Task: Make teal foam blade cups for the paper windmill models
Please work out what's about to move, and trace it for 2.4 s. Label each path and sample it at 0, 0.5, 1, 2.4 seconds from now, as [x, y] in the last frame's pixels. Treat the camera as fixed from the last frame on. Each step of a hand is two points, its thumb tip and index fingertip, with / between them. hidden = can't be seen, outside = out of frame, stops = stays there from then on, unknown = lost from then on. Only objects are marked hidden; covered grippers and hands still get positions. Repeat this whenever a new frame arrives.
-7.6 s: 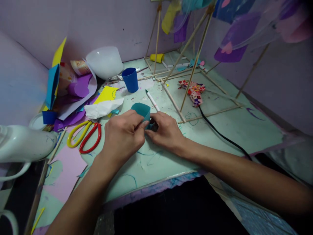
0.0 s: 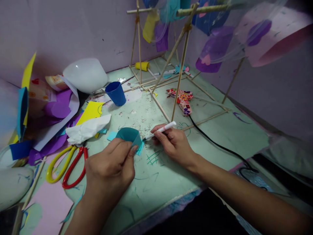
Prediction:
teal foam cup: [130, 138] [128, 137] [131, 142] [137, 139]
white marker with green tip: [159, 132] [167, 136] [162, 173] [152, 169]
left hand: [134, 149]/[133, 156] [135, 147]/[130, 159] [124, 155]/[123, 149] [128, 151]/[132, 130]
right hand: [155, 133]/[152, 138] [163, 139]/[159, 139] [147, 173]/[141, 172] [142, 170]/[139, 166]

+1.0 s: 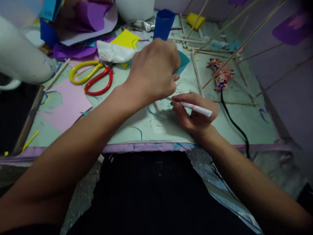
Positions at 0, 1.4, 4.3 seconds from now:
teal foam cup: [181, 62] [187, 63] [98, 2]
white marker with green tip: [191, 107] [177, 107] [185, 54]
left hand: [176, 65]/[157, 79] [168, 76]/[180, 58] [100, 13]/[105, 36]
right hand: [173, 106]/[168, 102] [165, 106]/[163, 102] [180, 60]/[178, 43]

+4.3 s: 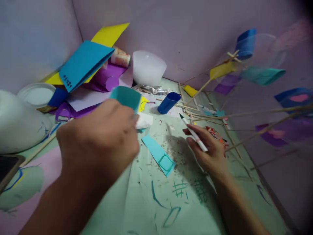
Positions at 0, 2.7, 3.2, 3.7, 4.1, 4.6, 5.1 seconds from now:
teal foam cup: [126, 99] [125, 88] stops
white marker with green tip: [193, 133] [170, 133] stops
floral patterned hot glue gun: [218, 138] [218, 138] [218, 138] [218, 138] [218, 138] [231, 151] [249, 167]
left hand: [127, 116]/[125, 130] [170, 215]/outside unknown
right hand: [188, 138]/[188, 125] outside [211, 233]/outside [280, 138]/[255, 160] [264, 168]/[253, 167] unknown

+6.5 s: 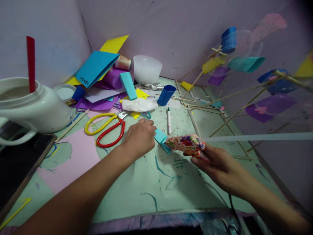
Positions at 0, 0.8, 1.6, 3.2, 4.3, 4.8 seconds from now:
floral patterned hot glue gun: [188, 146] [181, 143] [184, 140] [198, 147] [191, 153] [184, 148]
right hand: [190, 158]/[185, 154] [185, 154]/[177, 148] [187, 150]/[180, 143] [201, 158]/[192, 148] [194, 164]/[191, 164] [188, 158]/[185, 158]

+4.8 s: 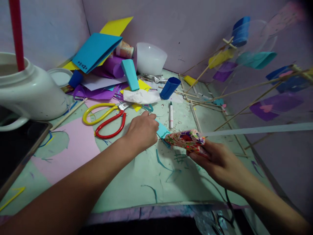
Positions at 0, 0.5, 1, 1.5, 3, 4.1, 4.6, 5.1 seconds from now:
teal foam cup: [131, 74] [131, 74] [131, 74] [131, 74] [131, 74] [131, 74] [131, 74] [129, 65]
floral patterned hot glue gun: [188, 142] [186, 138] [191, 143] [197, 145] [198, 147] [226, 124] [225, 121] [225, 121]
left hand: [156, 128]/[154, 132] [156, 128]/[154, 133] [153, 129]/[153, 133] [154, 128]/[153, 133] [157, 127]/[153, 132] [157, 113]/[158, 114] unknown
right hand: [190, 153]/[186, 152] [188, 149]/[180, 142] [193, 155]/[187, 151] [199, 160]/[190, 150] [198, 158]/[192, 150] [240, 121]/[229, 124] [251, 134]/[258, 130] [243, 130]/[237, 127]

